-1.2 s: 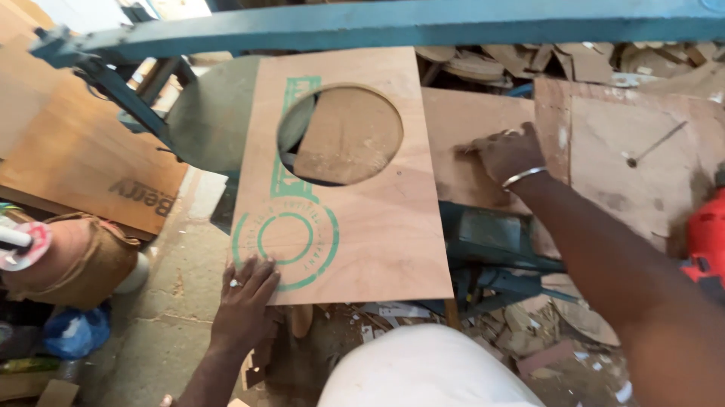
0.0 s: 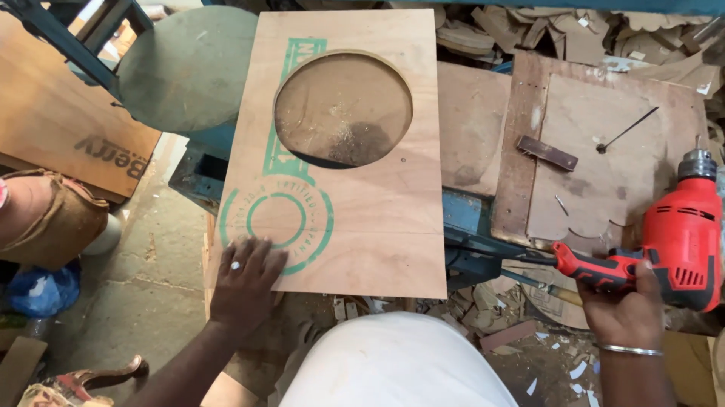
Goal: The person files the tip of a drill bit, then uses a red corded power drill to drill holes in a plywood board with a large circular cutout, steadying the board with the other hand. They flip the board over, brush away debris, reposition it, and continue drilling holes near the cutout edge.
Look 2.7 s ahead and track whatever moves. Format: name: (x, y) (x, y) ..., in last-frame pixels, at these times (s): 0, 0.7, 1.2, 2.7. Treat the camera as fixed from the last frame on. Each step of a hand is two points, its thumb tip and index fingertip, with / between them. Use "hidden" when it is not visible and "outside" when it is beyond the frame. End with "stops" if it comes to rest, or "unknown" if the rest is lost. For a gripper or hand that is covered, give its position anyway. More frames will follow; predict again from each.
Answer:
plywood board with circular cutout: (338, 172) (365, 183) (361, 182) (381, 198)
red corded power drill: (677, 243) (687, 288) (676, 331) (616, 321)
left hand: (267, 276)/(281, 250) (287, 268)/(303, 249) (311, 138)/(301, 104) (333, 110)/(330, 83)
right hand: (646, 264)/(626, 257) (677, 339)/(666, 316) outside/(676, 366) (625, 384)/(648, 339)

